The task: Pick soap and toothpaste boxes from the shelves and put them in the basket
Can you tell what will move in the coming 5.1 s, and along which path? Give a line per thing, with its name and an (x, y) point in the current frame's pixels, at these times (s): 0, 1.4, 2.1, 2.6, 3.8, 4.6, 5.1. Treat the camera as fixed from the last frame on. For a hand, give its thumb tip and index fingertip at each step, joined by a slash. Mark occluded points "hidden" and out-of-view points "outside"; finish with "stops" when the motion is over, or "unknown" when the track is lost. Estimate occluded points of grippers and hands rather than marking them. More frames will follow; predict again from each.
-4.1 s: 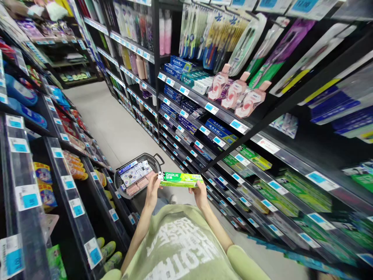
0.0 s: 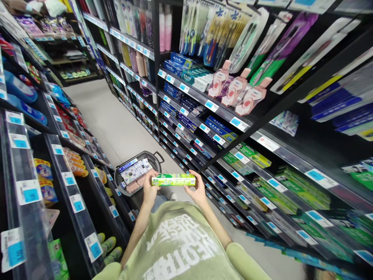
left hand: (158, 187)/(154, 178) (174, 181)/(168, 171) (175, 181)/(173, 170) (173, 179)/(173, 171) (171, 179)/(171, 172) (172, 179)/(171, 173) (174, 181)/(172, 175)
right hand: (185, 186)/(190, 174) (179, 185)/(184, 177) (179, 189)/(176, 186) (180, 187)/(176, 187) (176, 193)/(175, 184) stops

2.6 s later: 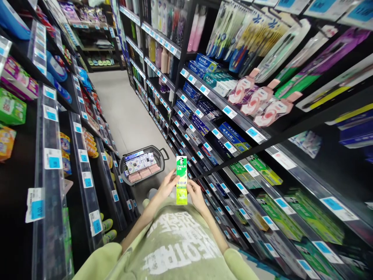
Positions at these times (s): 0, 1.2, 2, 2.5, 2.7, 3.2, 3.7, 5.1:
left hand: (180, 175)/(180, 168) (178, 175)/(178, 169) (178, 175)/(178, 169) (181, 177)/(179, 172) (181, 177)/(178, 172) (182, 181)/(178, 173) (182, 181)/(178, 171) (184, 185)/(182, 171)
right hand: (185, 184)/(181, 184) (180, 190)/(180, 180) (179, 192)/(180, 180) (178, 192)/(180, 180) (179, 192)/(180, 180) (178, 193)/(180, 182) (183, 187)/(189, 179) (190, 190)/(202, 185)

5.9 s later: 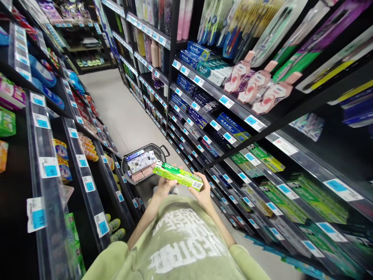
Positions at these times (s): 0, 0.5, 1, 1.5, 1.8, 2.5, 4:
right hand: (188, 188)/(194, 174) (184, 186)/(191, 174) (193, 181)/(196, 175) (193, 180)/(193, 172) (193, 180)/(194, 172) (205, 177)/(194, 173) (178, 190)/(177, 184)

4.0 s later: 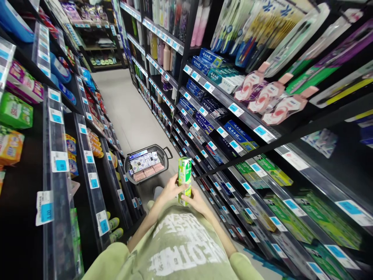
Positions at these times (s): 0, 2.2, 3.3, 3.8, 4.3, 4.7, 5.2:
green Darlie toothpaste box: (185, 180) (165, 168) (164, 168) (168, 174) (173, 173) (173, 172) (171, 168)
right hand: (181, 195)/(181, 188) (173, 173)/(168, 164) (184, 162)/(177, 161) (203, 159)/(191, 164) (210, 162)/(197, 164) (209, 161)/(197, 163) (206, 157)/(195, 156)

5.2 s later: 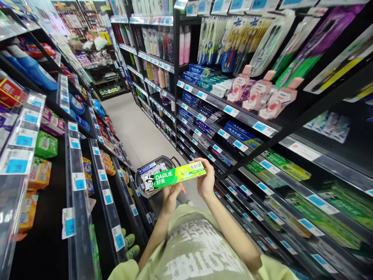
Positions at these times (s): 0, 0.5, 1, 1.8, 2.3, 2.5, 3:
green Darlie toothpaste box: (175, 175) (168, 171) stops
left hand: (180, 183)/(182, 191) (177, 179)/(182, 180) (179, 179)/(179, 178) (178, 179)/(178, 181) (178, 179)/(177, 179) (179, 179)/(179, 181) (180, 179)/(181, 182)
right hand: (206, 160)/(195, 161) (191, 164)/(191, 158) stops

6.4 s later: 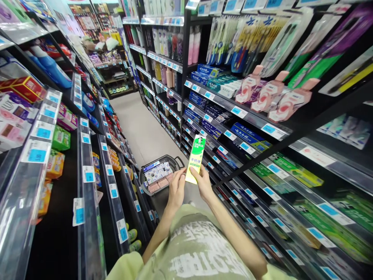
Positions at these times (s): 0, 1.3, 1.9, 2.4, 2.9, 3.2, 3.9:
green Darlie toothpaste box: (196, 159) (202, 166) (203, 167) (202, 165) (200, 170) (200, 184) (227, 226)
left hand: (183, 175)/(188, 168) (198, 189)/(203, 188) (198, 189)/(209, 187) (199, 189)/(208, 185) (207, 196)/(210, 184) (193, 182)/(188, 170) (217, 210)/(214, 211)
right hand: (190, 169)/(192, 164) (210, 163)/(197, 160) (206, 165)/(197, 162) (207, 167)/(197, 164) unknown

